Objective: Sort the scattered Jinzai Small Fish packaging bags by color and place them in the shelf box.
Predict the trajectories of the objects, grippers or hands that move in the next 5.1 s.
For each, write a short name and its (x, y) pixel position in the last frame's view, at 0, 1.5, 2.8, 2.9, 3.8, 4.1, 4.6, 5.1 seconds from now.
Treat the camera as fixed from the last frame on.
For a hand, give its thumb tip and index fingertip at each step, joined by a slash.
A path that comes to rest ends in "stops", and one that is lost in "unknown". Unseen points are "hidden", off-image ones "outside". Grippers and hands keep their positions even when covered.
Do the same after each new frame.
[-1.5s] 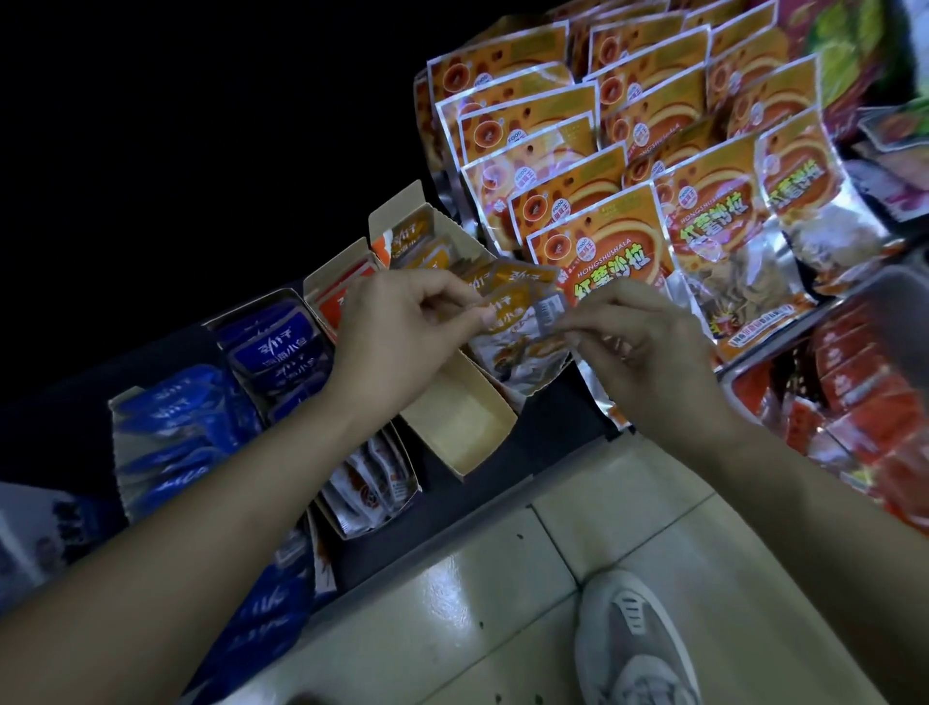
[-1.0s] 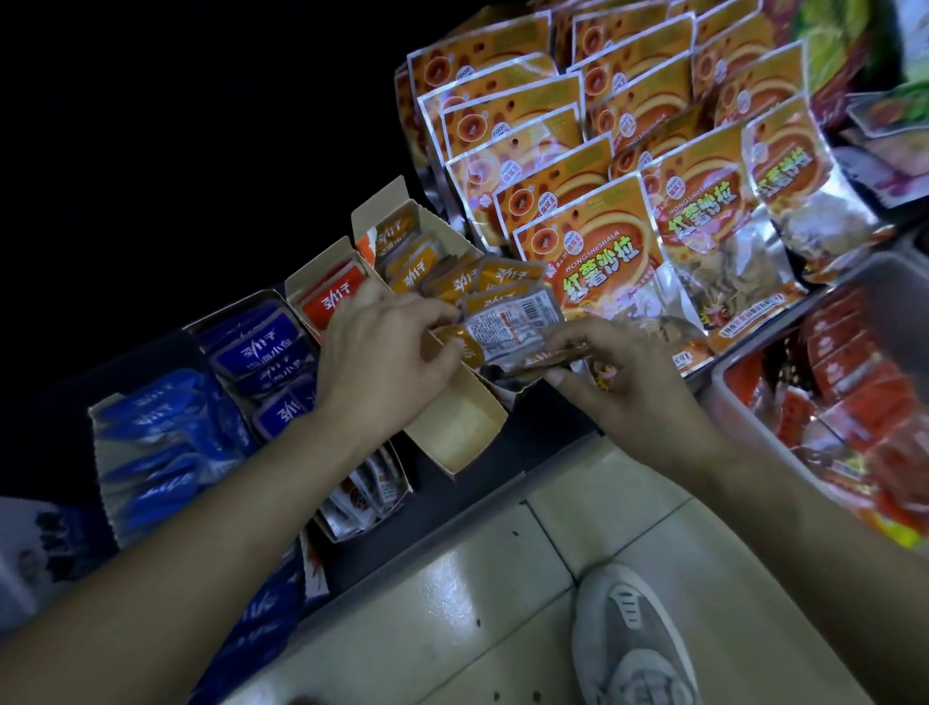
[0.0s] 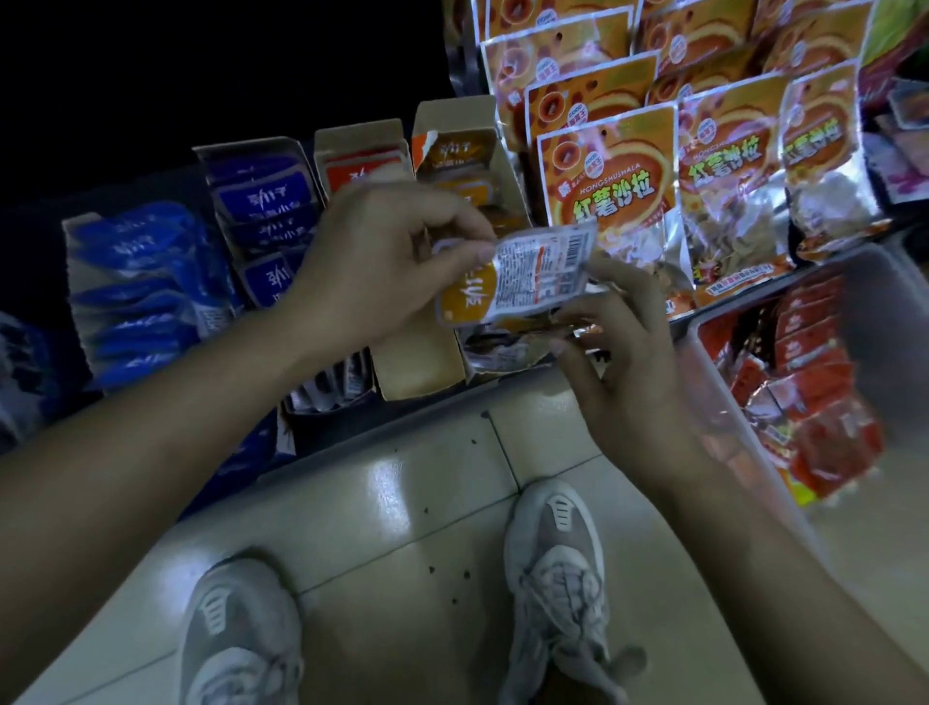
orange Jinzai fish packet: (517, 273) (494, 300) (513, 283) (513, 283) hidden hidden hidden hidden
orange Jinzai fish packet: hidden hidden (535, 320) (536, 324) (508, 315) (502, 296) (521, 260) (518, 272)
orange Jinzai fish packet: hidden (528, 370) (519, 351) (519, 349) hidden hidden (503, 314) (501, 327)
left hand: (490, 243)/(489, 240) (446, 282)/(449, 252) (492, 317)/(507, 319) (499, 317)/(511, 313) (484, 293)/(479, 269) (457, 247)/(454, 253) (467, 256)/(464, 243) (480, 255)/(482, 256)
right hand: (560, 338)/(560, 316) (544, 384)/(561, 341) (539, 338)/(570, 297) (542, 332)/(567, 309) (540, 336)/(544, 338) (550, 333)/(546, 330) (530, 313)/(541, 292) (528, 333)/(542, 336)

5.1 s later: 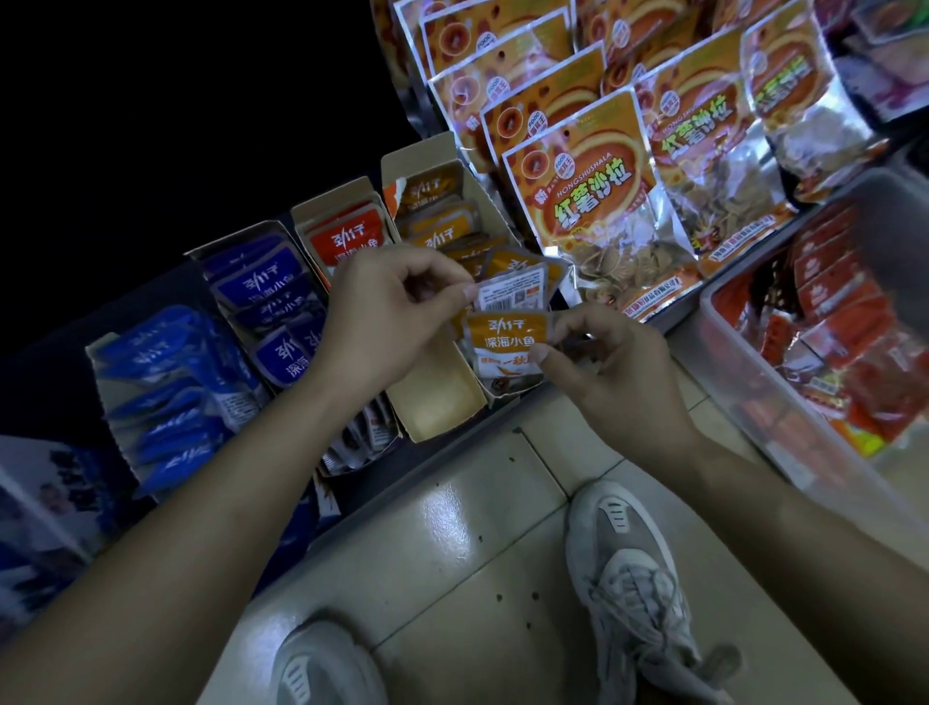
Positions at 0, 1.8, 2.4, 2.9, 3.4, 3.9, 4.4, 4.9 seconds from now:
orange Jinzai fish packet: (512, 292) (580, 293) (535, 329) (526, 344) (533, 364) (536, 385) (540, 370) (540, 380)
orange Jinzai fish packet: (508, 349) (491, 325) (487, 319) hidden hidden hidden hidden hidden
bunch of orange Jinzai fish packets: (476, 253) (476, 253) (476, 253) (476, 253) (504, 291) (501, 311) (495, 314) (498, 331)
left hand: (472, 284)/(474, 285) (472, 336)/(446, 273) (459, 304)/(471, 288) (485, 331)/(504, 315) (475, 327)/(495, 311) (480, 286)/(476, 241) (472, 326)/(496, 321) (466, 331)/(479, 304)
right hand: (536, 347)/(551, 348) (592, 280)/(575, 267) (552, 335)/(546, 326) (544, 345)/(543, 292) (545, 359)/(556, 324) (552, 392)/(548, 350) (516, 373)/(528, 280) (528, 390)/(536, 311)

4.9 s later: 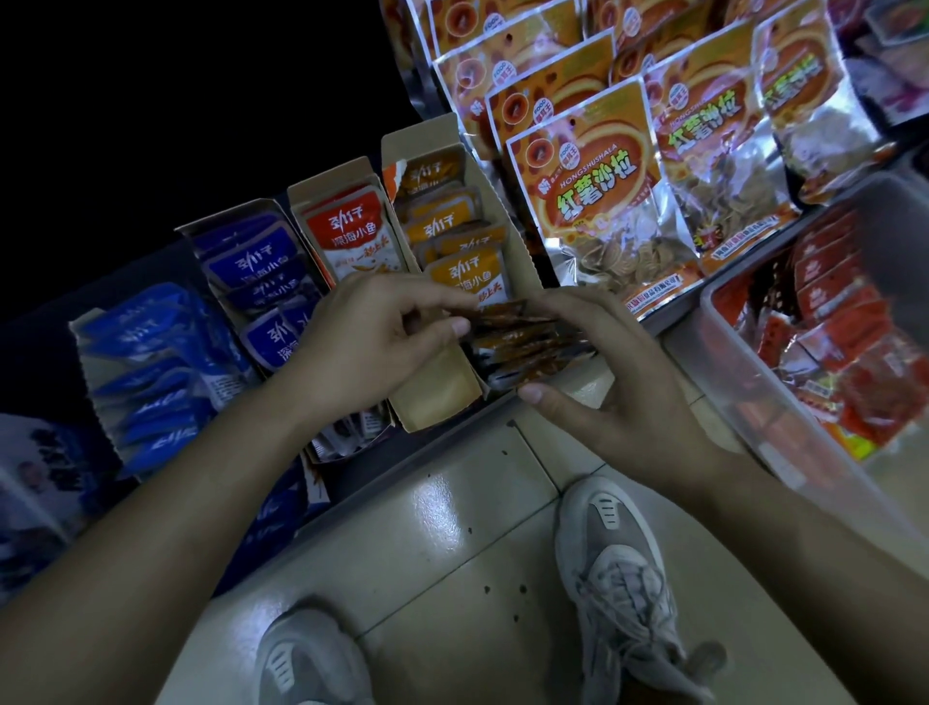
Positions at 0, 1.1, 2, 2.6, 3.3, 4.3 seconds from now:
orange Jinzai fish packet: (537, 372) (527, 352) (528, 354) (532, 360) (530, 366) (532, 370)
left hand: (464, 320)/(478, 293) (460, 304)/(469, 281) (457, 300)/(469, 280) (477, 307)/(489, 302) (463, 264)/(446, 254) (445, 287)/(471, 286)
right hand: (525, 382)/(535, 301) (521, 352)/(528, 273) (522, 351)/(518, 309) (516, 363)/(527, 274) (513, 376)/(515, 316) (504, 385)/(497, 294)

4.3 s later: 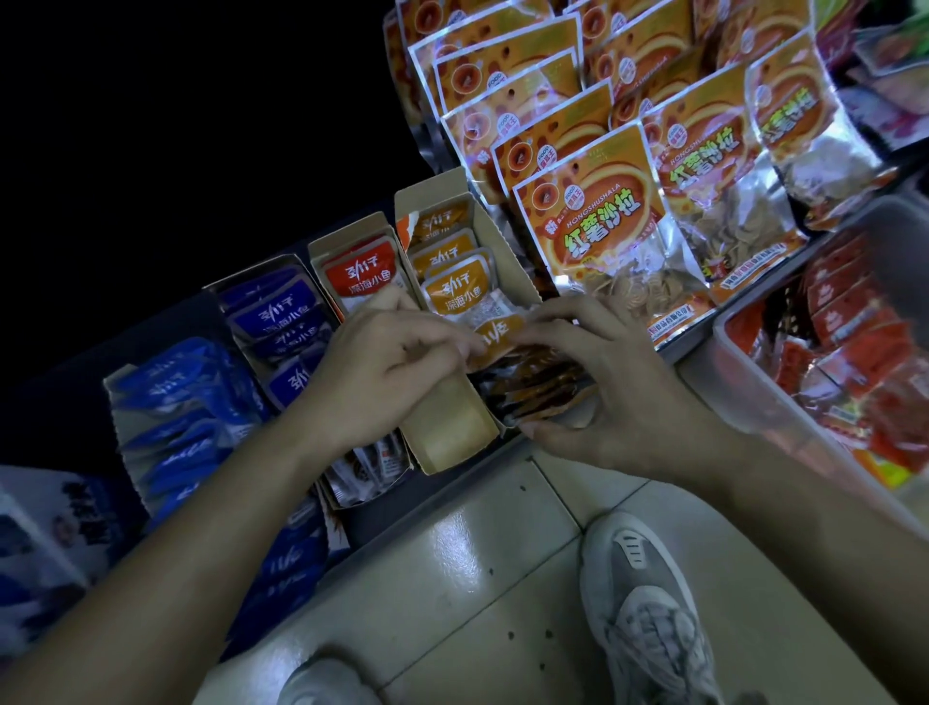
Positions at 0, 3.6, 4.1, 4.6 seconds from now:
orange Jinzai fish packet: (549, 410) (535, 381) (527, 358) (536, 366)
bunch of orange Jinzai fish packets: (501, 349) (498, 314) (487, 293) (481, 302)
left hand: (460, 334)/(485, 330) (431, 279)/(429, 237) (427, 301)/(426, 260) (433, 293)/(428, 257)
right hand: (521, 426)/(510, 335) (519, 395)/(508, 257) (523, 370)/(534, 276) (515, 381)/(504, 302)

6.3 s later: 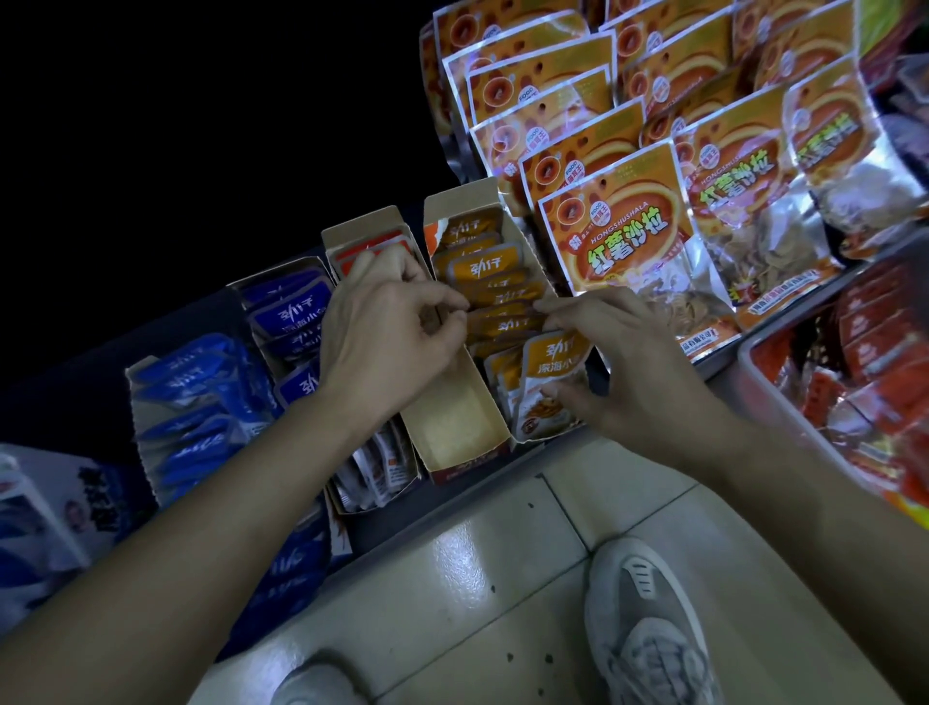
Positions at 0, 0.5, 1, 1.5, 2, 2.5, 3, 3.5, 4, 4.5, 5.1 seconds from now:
orange Jinzai fish packet: (550, 381) (554, 390) (540, 331) (541, 332) (539, 382) (540, 383) (532, 374) (538, 374) stops
bunch of orange Jinzai fish packets: (502, 308) (507, 319) (499, 279) (502, 271) (506, 299) (499, 306) (499, 306) (497, 307) (489, 291) (491, 296) (488, 298)
left hand: (463, 302)/(462, 294) (476, 300)/(464, 304) (454, 271)/(463, 238) (498, 308)/(492, 274) (528, 390)/(520, 330) (513, 363)/(487, 345) (508, 389)/(440, 315) (548, 367)/(455, 260) (534, 381)/(474, 306) (543, 371)/(456, 276) (540, 382)/(469, 301)
right hand: (546, 389)/(542, 327) (552, 396)/(548, 347) (544, 329)/(545, 272) (534, 354)/(555, 269) (573, 397)/(556, 322) (565, 395)/(573, 320) (537, 381)/(563, 282) (555, 305)/(534, 263) (517, 275)/(507, 253) (495, 287)/(493, 285) (499, 276)/(496, 280)

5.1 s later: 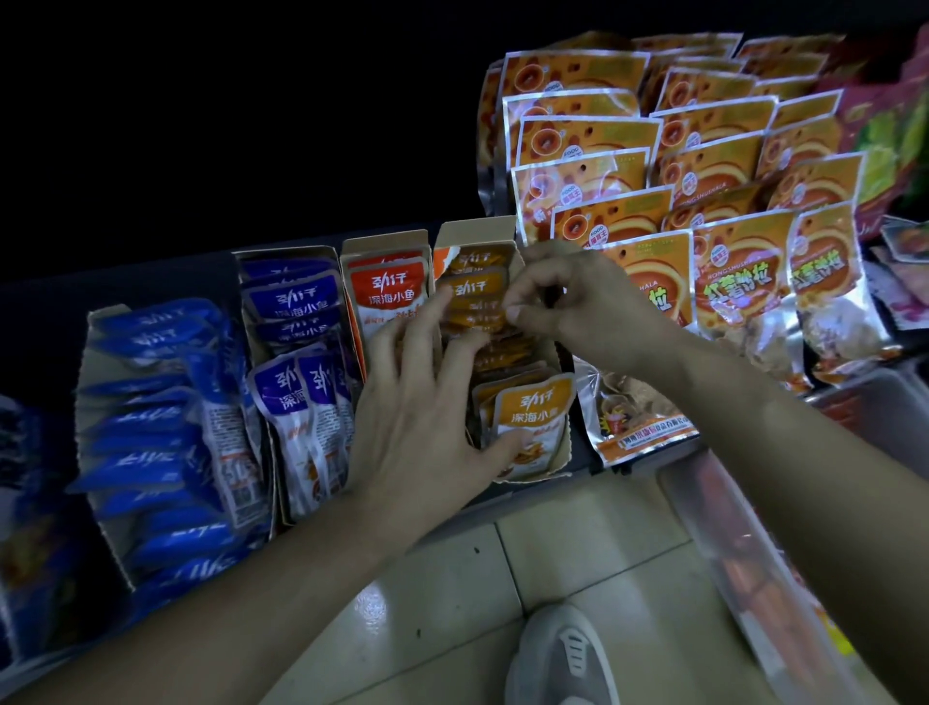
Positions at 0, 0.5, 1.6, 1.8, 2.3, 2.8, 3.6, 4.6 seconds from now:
left hand: (527, 431)/(475, 332) (527, 434)/(480, 345) (524, 434)/(478, 344) (525, 435)/(479, 344) (528, 434)/(486, 339) (529, 409)/(479, 312) (502, 421)/(471, 288) (530, 382)/(484, 318)
right hand: (510, 316)/(507, 319) (501, 293)/(501, 267) (496, 296)/(491, 249) (488, 301)/(487, 268) (511, 282)/(504, 275) (510, 289)/(498, 265) (507, 421)/(556, 325) (500, 418)/(557, 318)

